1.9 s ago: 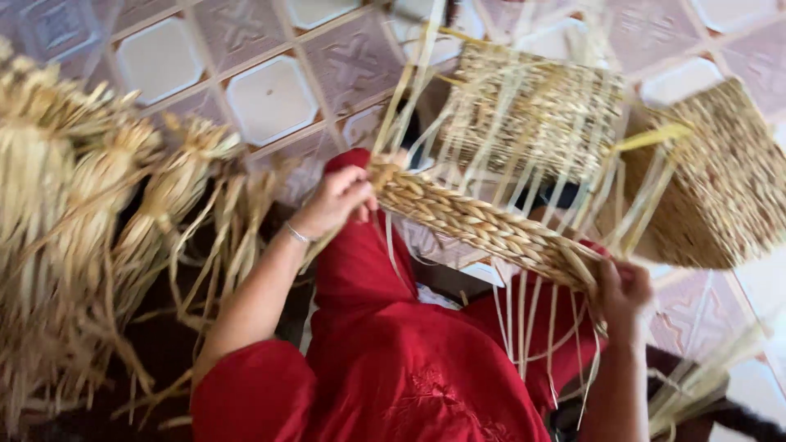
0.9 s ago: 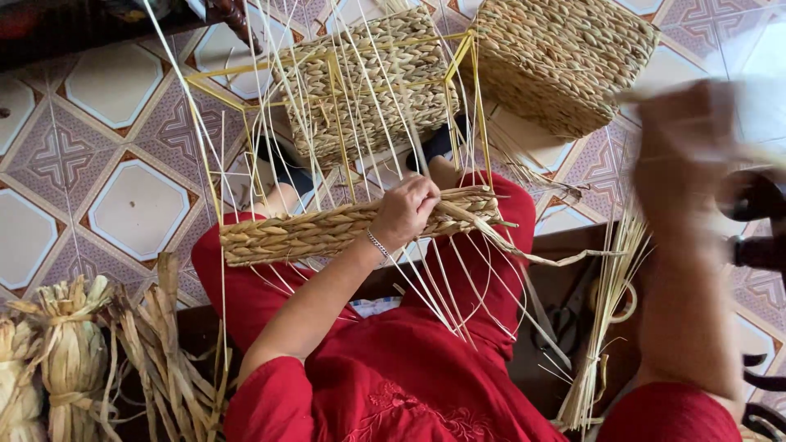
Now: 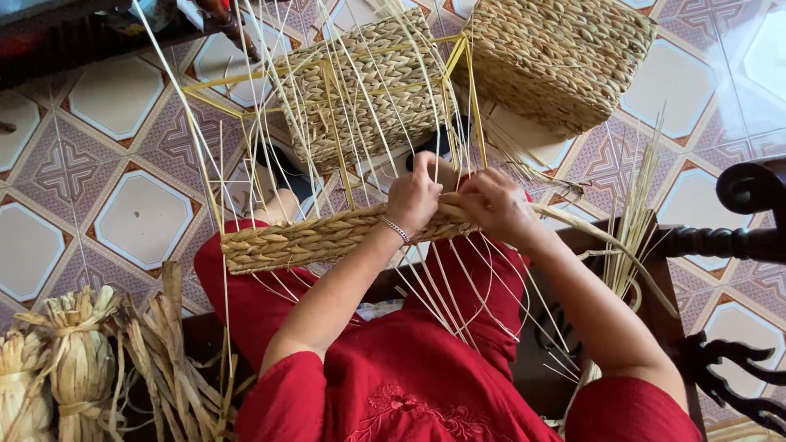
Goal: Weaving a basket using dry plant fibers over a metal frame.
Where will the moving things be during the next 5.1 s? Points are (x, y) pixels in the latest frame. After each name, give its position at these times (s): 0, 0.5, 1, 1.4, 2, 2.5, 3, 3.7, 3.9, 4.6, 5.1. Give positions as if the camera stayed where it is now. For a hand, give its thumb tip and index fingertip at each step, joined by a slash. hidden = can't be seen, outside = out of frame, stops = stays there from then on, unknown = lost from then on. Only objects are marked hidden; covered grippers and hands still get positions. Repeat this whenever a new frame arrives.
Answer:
long dried fiber strand: (565, 219) (594, 218) (541, 233) (553, 185) (553, 247) (547, 228) (558, 194) (589, 174) (594, 194) (535, 233) (523, 239)
left hand: (440, 184)/(434, 163) (454, 189)/(459, 192) (476, 199)/(450, 205) (454, 195)/(451, 201) (433, 153)/(435, 164) (434, 144)/(424, 160) (455, 183)/(466, 182) (486, 202)/(465, 201) (463, 170)/(467, 182) (460, 182)/(453, 178) (457, 188)/(474, 166)
right hand: (463, 201)/(467, 196) (496, 188)/(505, 191) (477, 180)/(509, 168) (471, 189)/(491, 184) (505, 210)/(496, 201) (504, 210)/(500, 204) (516, 191)/(527, 185) (503, 178)/(516, 182) (510, 186)/(519, 197) (491, 205)/(499, 204) (496, 193)/(490, 190)

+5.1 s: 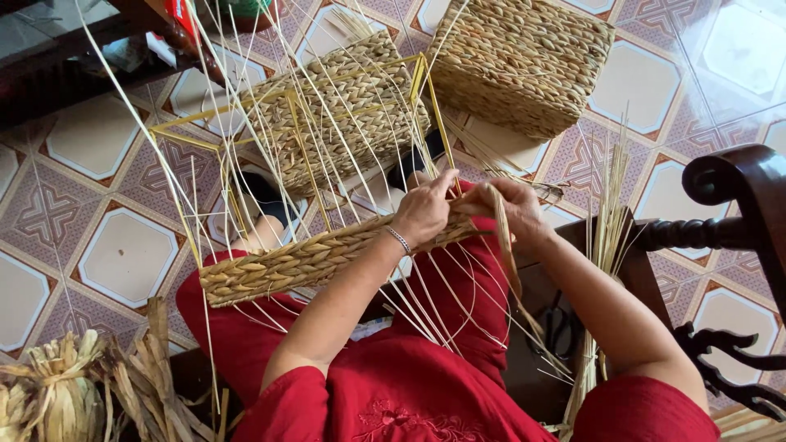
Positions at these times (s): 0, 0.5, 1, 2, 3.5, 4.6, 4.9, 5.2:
long dried fiber strand: (506, 239) (526, 216) (508, 132) (487, 144) (401, 170) (353, 192) (352, 191) (351, 182)
pale dried fiber strand: hidden hidden (485, 212) (542, 239) (482, 126) (415, 198) (384, 213) (373, 216)
left hand: (438, 194)/(452, 170) (457, 192)/(448, 178) (456, 199)/(452, 204) (455, 196)/(455, 196) (461, 209)/(457, 205) (415, 207)/(411, 204) (314, 214)/(334, 213) (413, 251)/(415, 249)
right hand: (475, 196)/(470, 194) (471, 163)/(471, 168) (467, 187)/(465, 188) (514, 155)/(511, 161) (465, 181)/(467, 176) (472, 172)/(468, 167) (456, 191)/(447, 172) (449, 186)/(447, 177)

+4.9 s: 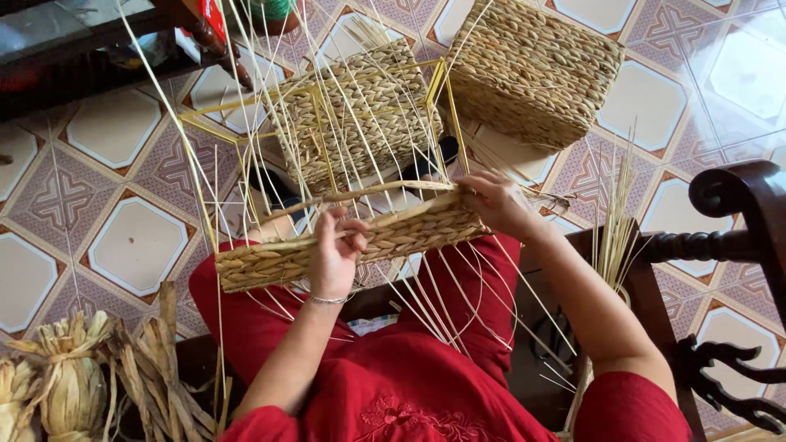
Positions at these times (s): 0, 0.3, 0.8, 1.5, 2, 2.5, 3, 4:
partly woven basket on yellow metal frame: (350, 241) (345, 245) (346, 246) (351, 242) (395, 227) (389, 223) (387, 224) (385, 215)
long dried fiber strand: (362, 193) (362, 185) (360, 163) (364, 199) (395, 209) (380, 198) stops
long dried fiber strand: hidden hidden hidden hidden hidden (162, 368) (158, 364) outside
pale dried fiber strand: (393, 216) (381, 219) (432, 170) (429, 242) (454, 233) (461, 222) (460, 221) (456, 212)
left hand: (325, 213)/(345, 213) (421, 253)/(423, 251) (446, 187)/(445, 176) (401, 199)/(401, 195) (339, 217)/(332, 219) (174, 334)/(159, 318) (180, 334)/(172, 333) outside
right hand: (465, 198)/(456, 179) (457, 193)/(456, 184) (461, 193)/(459, 186) (451, 200)/(448, 195) (486, 181)/(488, 179) (494, 176)/(497, 172) (492, 177)/(496, 174) (490, 169)/(493, 166)

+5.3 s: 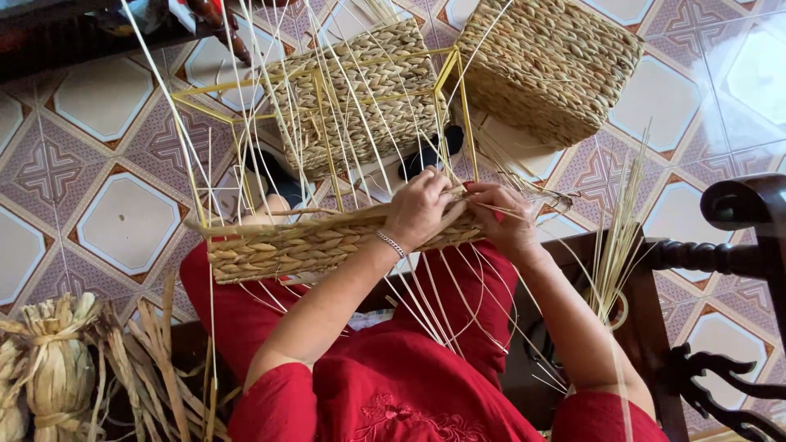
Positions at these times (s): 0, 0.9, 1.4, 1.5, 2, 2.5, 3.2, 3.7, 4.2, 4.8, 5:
long dried fiber strand: (325, 221) (317, 213) (318, 221) (319, 221) (297, 278) (307, 271) (309, 226) (308, 181) (307, 206) (304, 199) (299, 190)
pale dried fiber strand: (452, 215) (417, 220) (397, 127) (417, 123) (392, 159) hidden hidden hidden hidden hidden hidden
left hand: (453, 195)/(445, 192) (388, 232)/(391, 224) (431, 177)/(432, 180) (424, 180)/(427, 183) (437, 215)/(431, 223) (391, 199)/(390, 200) (394, 227)/(392, 219) (414, 194)/(420, 192) (398, 192)/(408, 202) (410, 227)/(411, 224) (386, 221)/(387, 212)
right hand: (470, 202)/(475, 199) (440, 193)/(435, 181) (455, 198)/(454, 194) (458, 199)/(457, 194) (447, 188)/(449, 190) (440, 182)/(452, 192) (435, 184)/(428, 172) (442, 196)/(440, 193) (433, 185)/(429, 182) (431, 181)/(432, 176) (428, 184)/(428, 186)

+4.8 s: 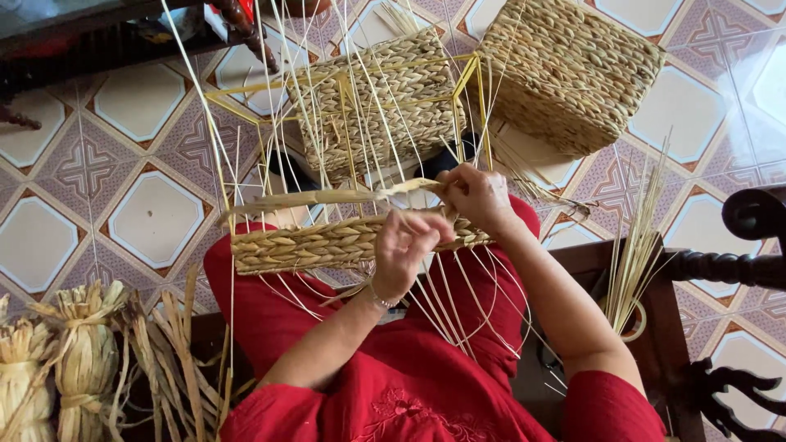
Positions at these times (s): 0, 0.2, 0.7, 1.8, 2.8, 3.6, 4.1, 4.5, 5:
long dried fiber strand: (325, 196) (321, 188) (302, 224) (291, 217) (296, 205) (294, 217) (290, 212) (294, 241) (298, 252)
left hand: (429, 226)/(430, 223) (407, 217)/(408, 208) (387, 209)/(381, 211) (418, 184)/(413, 184) (436, 197)/(428, 188) (423, 245)/(418, 233) (418, 182)/(414, 185) (427, 192)/(427, 192) (422, 212)/(429, 217)
right hand: (450, 183)/(450, 179) (446, 186)/(446, 188) (446, 187)/(451, 192) (444, 203)/(441, 192) (446, 202)/(448, 196) (438, 193)/(427, 184) (439, 194)/(437, 193) (445, 196)/(437, 182) (437, 189)/(438, 172)

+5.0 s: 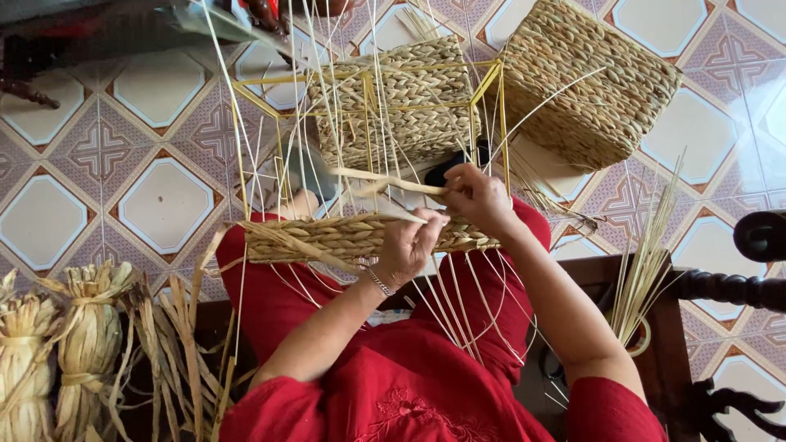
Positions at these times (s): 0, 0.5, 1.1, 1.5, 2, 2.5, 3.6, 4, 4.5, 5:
long dried fiber strand: (307, 248) (306, 245) (305, 245) (302, 223) (313, 167) (306, 171) (320, 234) (321, 246) (322, 247) (322, 254)
left hand: (432, 215)/(438, 220) (402, 189)/(402, 178) (407, 225)/(397, 207) (381, 198)/(377, 195) (438, 181)/(424, 178) (407, 210)/(422, 215) (371, 224)/(364, 226) (377, 222)/(364, 207) (390, 218)/(389, 207) (415, 192)/(409, 180)
right hand: (448, 193)/(450, 176) (443, 198)/(444, 199) (444, 188)/(458, 164) (434, 215)/(427, 196) (444, 200)/(445, 197) (431, 190)/(434, 194) (439, 188)/(450, 187) (441, 185)/(451, 172) (427, 216)/(419, 198) (436, 206)/(433, 203)

